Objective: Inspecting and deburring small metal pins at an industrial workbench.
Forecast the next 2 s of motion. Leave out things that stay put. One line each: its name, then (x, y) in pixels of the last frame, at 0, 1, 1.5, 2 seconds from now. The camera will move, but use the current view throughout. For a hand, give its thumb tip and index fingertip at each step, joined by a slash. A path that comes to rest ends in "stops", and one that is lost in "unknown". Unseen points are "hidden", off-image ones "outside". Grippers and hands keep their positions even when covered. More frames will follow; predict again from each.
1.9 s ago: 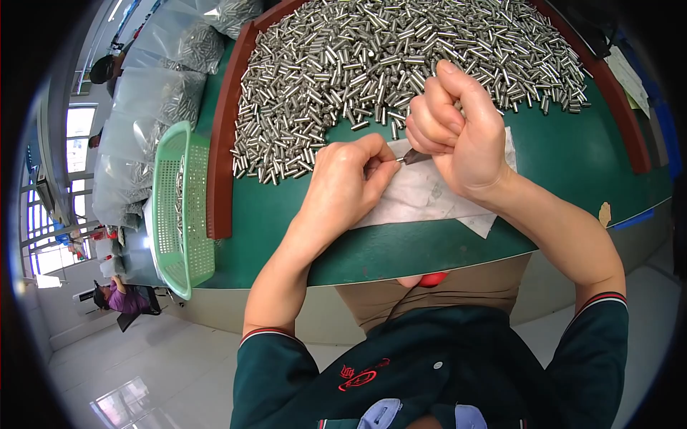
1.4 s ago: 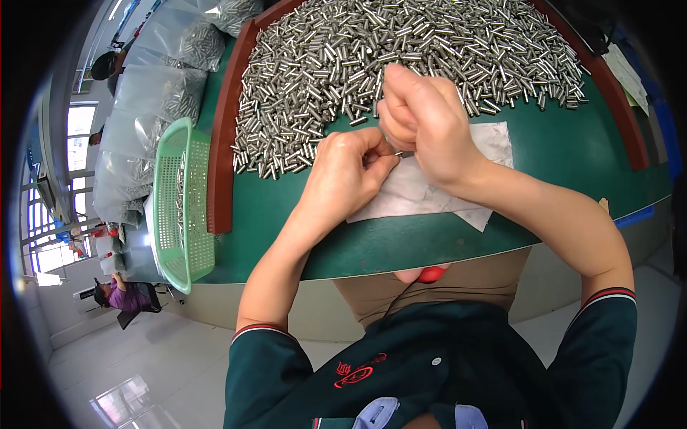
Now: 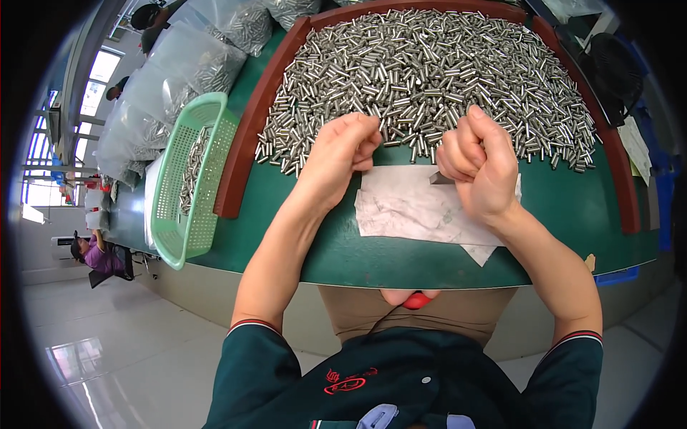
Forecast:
small steel pin: hidden (400, 143) (388, 133) (380, 137)
left hand: (373, 125)/(379, 138) (395, 144)/(407, 140) (378, 137)/(397, 134) (370, 129)/(396, 132)

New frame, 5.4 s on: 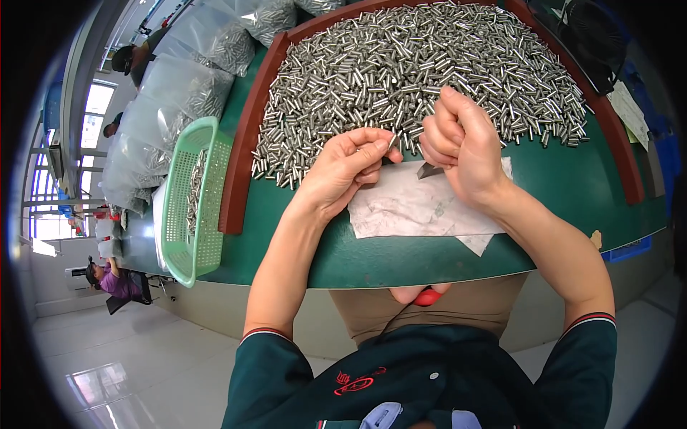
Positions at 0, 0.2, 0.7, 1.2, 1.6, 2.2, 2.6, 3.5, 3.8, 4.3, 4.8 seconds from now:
small steel pin: (392, 142) (406, 163) (409, 176) (409, 177) (410, 177) hidden hidden (404, 169) (404, 169) (384, 144) (387, 145)
left hand: (383, 145)/(391, 141) (401, 169)/(396, 167) (401, 182)/(393, 180) (401, 184)/(393, 180) (402, 183)/(392, 180) (374, 144)/(381, 146) (369, 126)/(364, 152) (392, 174)/(386, 173) (392, 175)/(386, 173) (375, 141)/(382, 143) (380, 144)/(393, 142)

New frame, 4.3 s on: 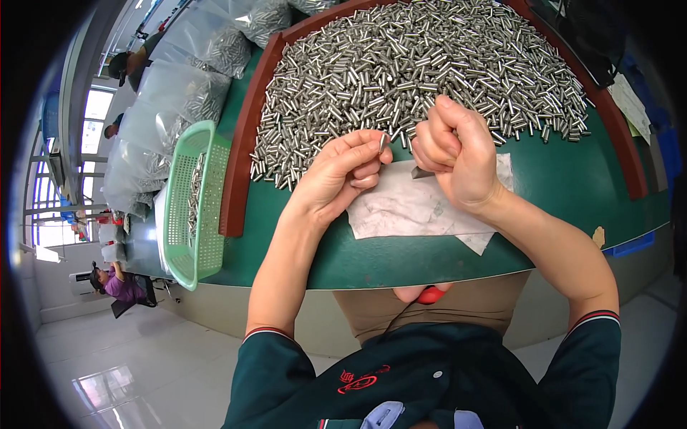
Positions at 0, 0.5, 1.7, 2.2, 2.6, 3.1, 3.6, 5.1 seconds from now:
dark metal deburring blade: (422, 173) (425, 169) (500, 113) (638, 353) (616, 384) (623, 349) (557, 219) (419, 166)
stained white cloth: (427, 199) (427, 199) (427, 199) (427, 199) (427, 199) (427, 199) (438, 194) (411, 207)
left hand: (373, 140)/(380, 142) (379, 143)/(392, 141) (382, 142)/(386, 133) (347, 133)/(357, 120) (352, 127)/(352, 138) (344, 126)/(363, 115) (361, 132)/(379, 137) (376, 147)/(383, 142)
right hand: (439, 96)/(456, 149) (438, 93)/(459, 142) (439, 132)/(439, 140) unknown

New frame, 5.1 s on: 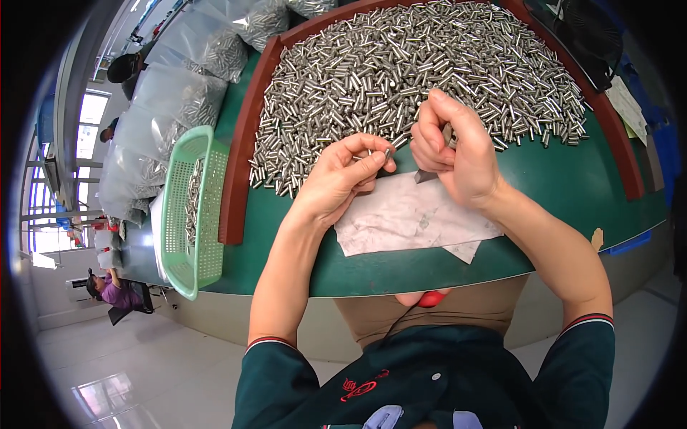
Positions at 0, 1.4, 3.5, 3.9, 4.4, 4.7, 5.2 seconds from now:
small steel pin: (386, 154) (372, 149) hidden hidden hidden hidden hidden
small steel pin: hidden hidden hidden hidden (373, 138) (368, 131) (385, 145)
left hand: (380, 154)/(387, 149) (367, 144)/(383, 141) (353, 128)/(357, 142) (388, 143)/(376, 138) (364, 136)/(359, 137) (372, 135)/(370, 136) (392, 155)/(387, 147)

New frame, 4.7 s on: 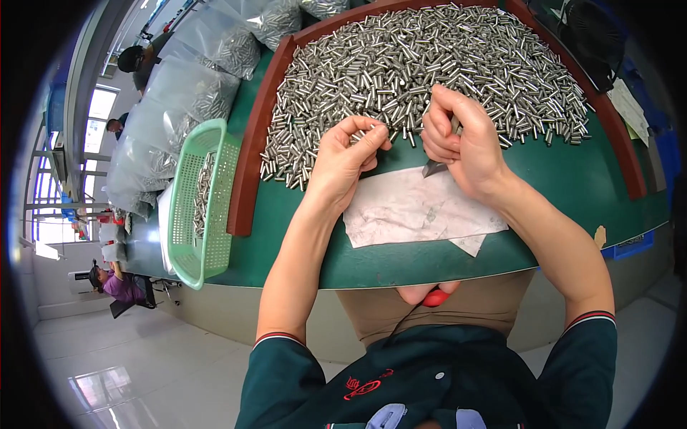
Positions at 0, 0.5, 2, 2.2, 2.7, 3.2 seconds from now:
small steel pin: (378, 127) (393, 142) (409, 179) stops
left hand: (381, 131)/(380, 132) (400, 151)/(395, 143) (403, 186)/(391, 185) stops
right hand: (436, 88)/(451, 131) (437, 89)/(449, 131) (451, 92)/(457, 142) (450, 92)/(456, 142) unknown

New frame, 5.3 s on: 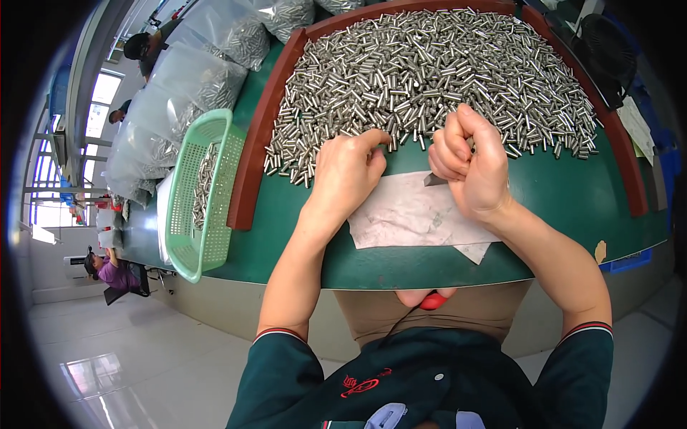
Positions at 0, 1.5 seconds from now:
left hand: (378, 152)/(380, 143) (388, 140)/(395, 145)

